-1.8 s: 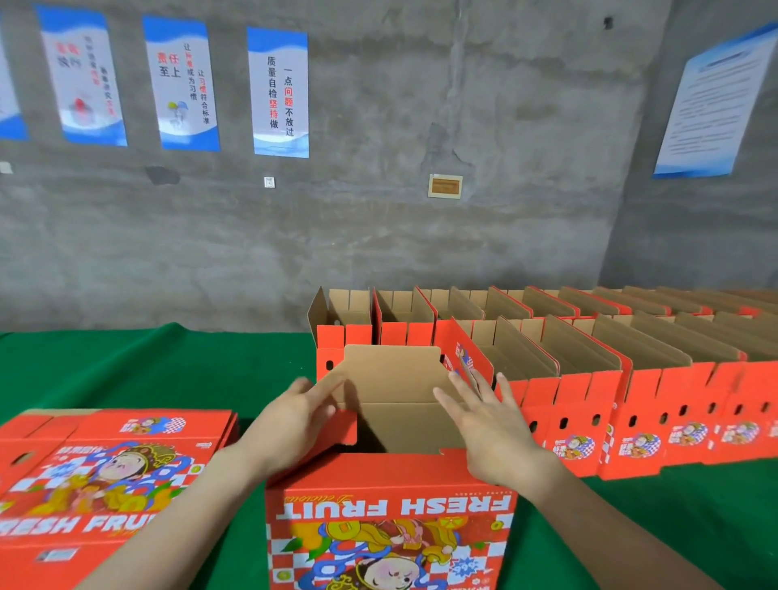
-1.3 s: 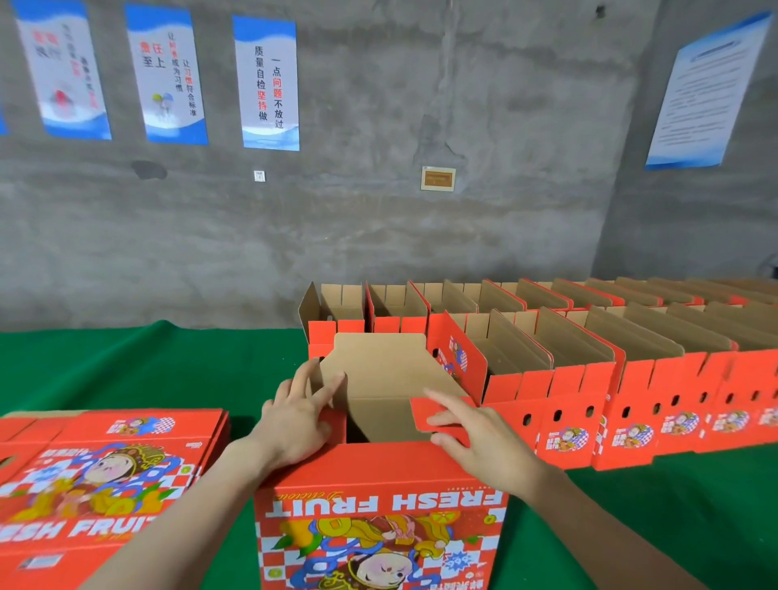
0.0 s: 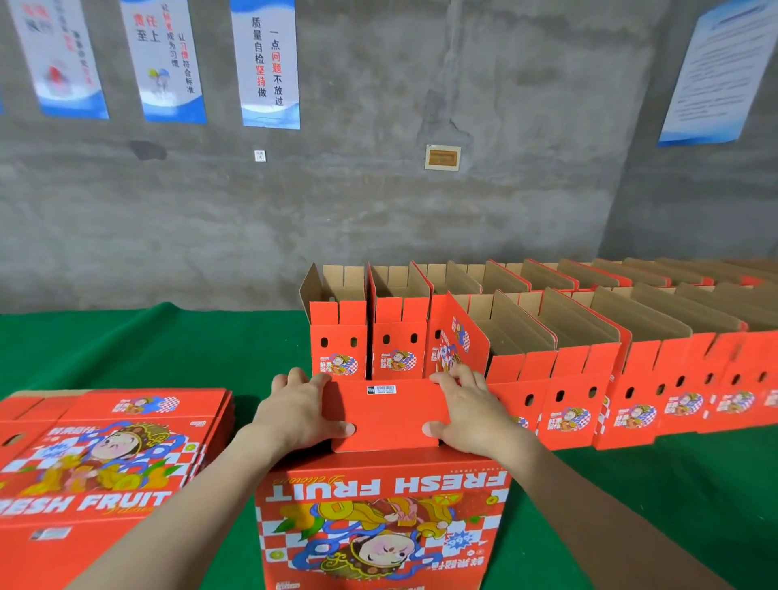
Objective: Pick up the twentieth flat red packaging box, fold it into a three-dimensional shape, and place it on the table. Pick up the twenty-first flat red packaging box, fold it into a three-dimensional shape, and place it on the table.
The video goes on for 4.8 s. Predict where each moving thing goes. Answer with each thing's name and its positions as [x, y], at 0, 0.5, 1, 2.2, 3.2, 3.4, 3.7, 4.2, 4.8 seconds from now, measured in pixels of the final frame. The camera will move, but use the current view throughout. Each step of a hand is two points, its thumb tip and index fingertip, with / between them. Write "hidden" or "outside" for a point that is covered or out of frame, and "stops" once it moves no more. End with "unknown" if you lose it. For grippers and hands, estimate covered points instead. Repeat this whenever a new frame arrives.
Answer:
red fresh fruit cardboard box: [383, 487] [389, 512] [365, 512] [421, 420] [450, 349] [435, 346] [439, 356] stops
red fresh fruit cardboard box: [85, 468] [85, 468] [85, 468] [85, 468] [85, 468] [85, 468] [85, 468] [14, 495] [70, 496]
left hand: [355, 426]/[329, 371] [329, 385]/[312, 359] [280, 374]/[261, 384] [365, 435]/[372, 368] [419, 399]/[428, 349] [409, 399]/[426, 349] [337, 445]/[336, 394] [100, 523]/[100, 493] [58, 530]/[70, 510]
right hand: [419, 421]/[429, 368] [458, 371]/[453, 361] [468, 400]/[455, 435] [421, 525]/[394, 464] [450, 468]/[430, 406] [436, 419]/[437, 393] [431, 396]/[425, 347] [329, 447]/[320, 426] [253, 472]/[244, 484]

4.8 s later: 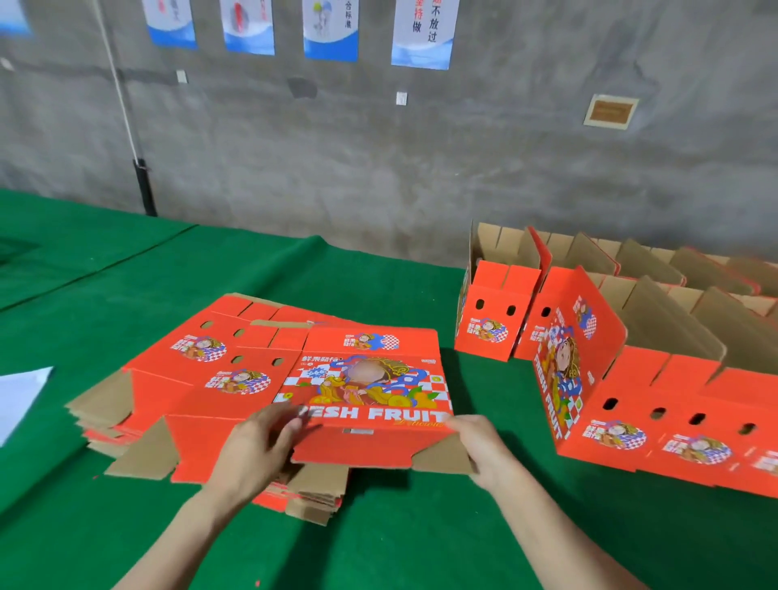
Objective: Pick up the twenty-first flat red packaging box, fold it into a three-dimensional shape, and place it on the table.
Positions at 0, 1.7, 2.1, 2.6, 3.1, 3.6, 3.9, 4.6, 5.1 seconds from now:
red fresh fruit cardboard box: [304, 395] [562, 453] [557, 447] [585, 468] [585, 500] [574, 488] [562, 469] stops
left hand: [296, 420]/[300, 406] [694, 356]/[617, 361] unknown
right hand: [439, 418]/[432, 428] [678, 413]/[687, 402] [718, 413]/[717, 395] outside [773, 436]/outside [737, 489]/[746, 427] [641, 421]/[641, 384] [652, 439]/[671, 376] [723, 472]/[694, 418]

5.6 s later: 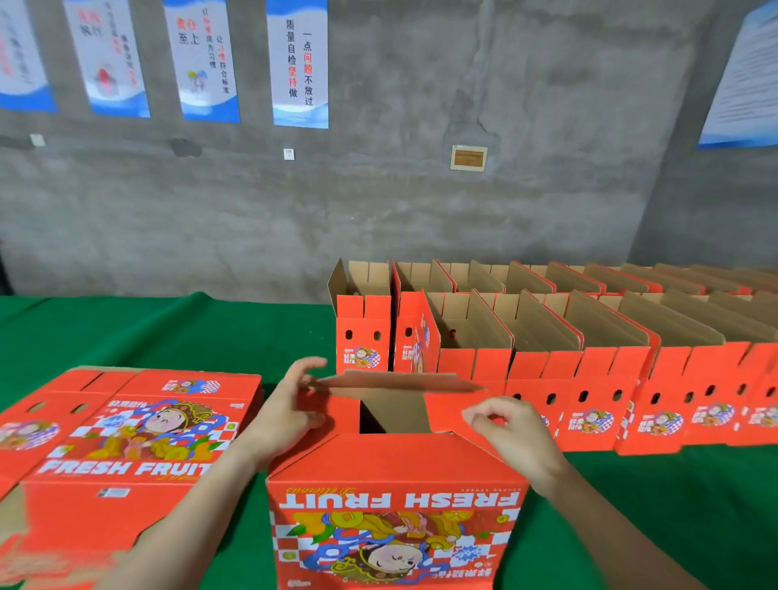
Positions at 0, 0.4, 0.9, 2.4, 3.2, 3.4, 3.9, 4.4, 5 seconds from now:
red fresh fruit cardboard box: [393, 489] [393, 489] [393, 490] [360, 377] [373, 427] [389, 412] [401, 395] [402, 381] [401, 375]
left hand: [317, 424]/[329, 372] [351, 417]/[333, 403] [360, 435]/[327, 388] [207, 394]/[203, 383] [326, 440]/[299, 405] [350, 441]/[329, 385] [384, 368]/[382, 368] [383, 352]/[388, 361] [381, 349]/[388, 360]
right hand: [467, 419]/[458, 421] [444, 406]/[462, 375] [431, 421]/[461, 386] [387, 443]/[421, 367] [379, 501]/[375, 464] [389, 516]/[376, 452] [410, 476]/[378, 417] [411, 458]/[381, 401] [413, 445]/[378, 396]

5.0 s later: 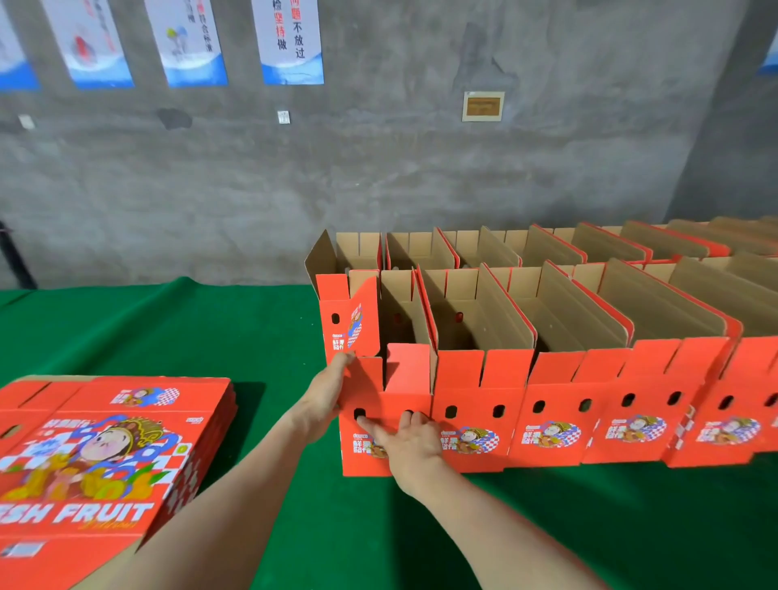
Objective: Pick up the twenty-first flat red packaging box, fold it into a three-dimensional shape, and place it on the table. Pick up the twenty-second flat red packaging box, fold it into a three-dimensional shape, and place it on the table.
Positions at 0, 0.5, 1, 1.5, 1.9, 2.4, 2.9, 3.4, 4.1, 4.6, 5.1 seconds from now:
red fresh fruit cardboard box: [389, 377] [511, 379] [603, 377] [592, 381] [543, 431] hidden hidden hidden hidden hidden hidden
red fresh fruit cardboard box: [67, 474] [67, 474] [67, 474] [67, 474] [67, 474] [44, 473] [110, 515] [260, 430] [354, 472] [351, 480] [359, 513]
left hand: [353, 354]/[366, 366] [422, 357]/[436, 368] [444, 355]/[454, 367] [451, 349]/[455, 366] [371, 392]/[385, 407] [23, 547]/[15, 518] outside/[31, 572] outside [204, 418]/[216, 407] [46, 363]/[12, 414] [71, 476]/[85, 493]
right hand: [401, 469]/[357, 409] [470, 467]/[422, 405] [487, 461]/[442, 400] [488, 466]/[450, 404] [450, 404]/[418, 342] [333, 423]/[332, 383] [192, 553]/[187, 578] [318, 458]/[330, 461] [444, 450]/[459, 405] [451, 540]/[437, 495] outside/[414, 565]

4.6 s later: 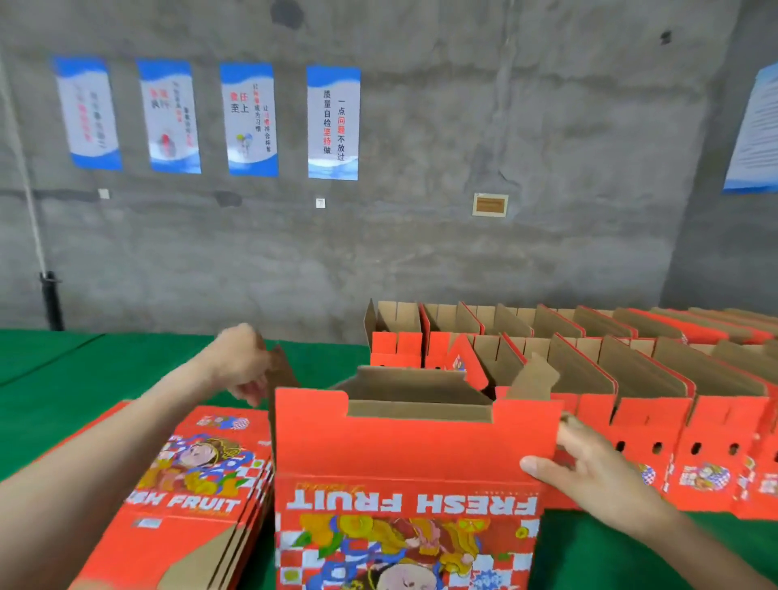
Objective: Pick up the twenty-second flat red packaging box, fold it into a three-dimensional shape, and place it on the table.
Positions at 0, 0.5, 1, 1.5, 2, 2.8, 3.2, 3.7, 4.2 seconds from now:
red fresh fruit cardboard box: [407, 493] [413, 531] [416, 525] [415, 505] [406, 498] [432, 520] [420, 507] [415, 502] [416, 525]
left hand: [270, 362]/[263, 387] [262, 440]/[270, 451] [283, 437]/[297, 447] [302, 438]/[311, 449] [300, 450]/[309, 456] [310, 438]/[323, 448] [335, 461]/[343, 418] [359, 462]/[356, 406] [357, 465]/[365, 407]
right hand: [516, 460]/[506, 440] [503, 485]/[495, 477] [512, 439]/[531, 502] [431, 392]/[432, 406] [454, 381]/[463, 418] [510, 457]/[507, 417] [495, 460]/[463, 417] [521, 434]/[573, 381] [483, 443]/[482, 442]

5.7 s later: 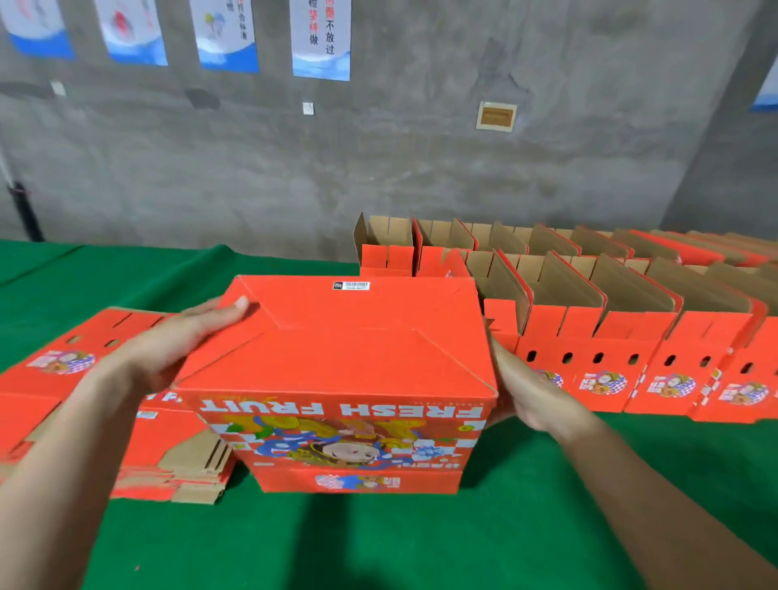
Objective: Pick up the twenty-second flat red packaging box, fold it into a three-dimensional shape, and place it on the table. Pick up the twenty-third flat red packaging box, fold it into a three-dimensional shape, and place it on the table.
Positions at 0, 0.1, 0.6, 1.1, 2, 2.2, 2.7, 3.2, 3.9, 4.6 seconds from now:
red fresh fruit cardboard box: [346, 383] [330, 346] [357, 293] [392, 381] [423, 330] [423, 323] [421, 321] [415, 324] stops
red fresh fruit cardboard box: [91, 377] [91, 377] [91, 377] [91, 377] [91, 377] [91, 377] [91, 377] [132, 393] [178, 437] [342, 315]
left hand: [246, 309]/[268, 320] [198, 281]/[229, 281] [228, 327]/[233, 294] [345, 340]/[343, 341] [394, 336]/[387, 317] [392, 305]/[393, 313] [395, 302]/[393, 311] [146, 396]/[136, 396] [187, 461]/[183, 428] [171, 335]/[163, 302]
right hand: [468, 322]/[444, 368] [464, 306]/[431, 351] [410, 347]/[434, 265] [409, 460]/[362, 410] [429, 397]/[418, 372] [428, 390]/[402, 344] [421, 386]/[399, 342] [351, 367]/[354, 360] [282, 423]/[283, 434] [443, 300]/[442, 292]

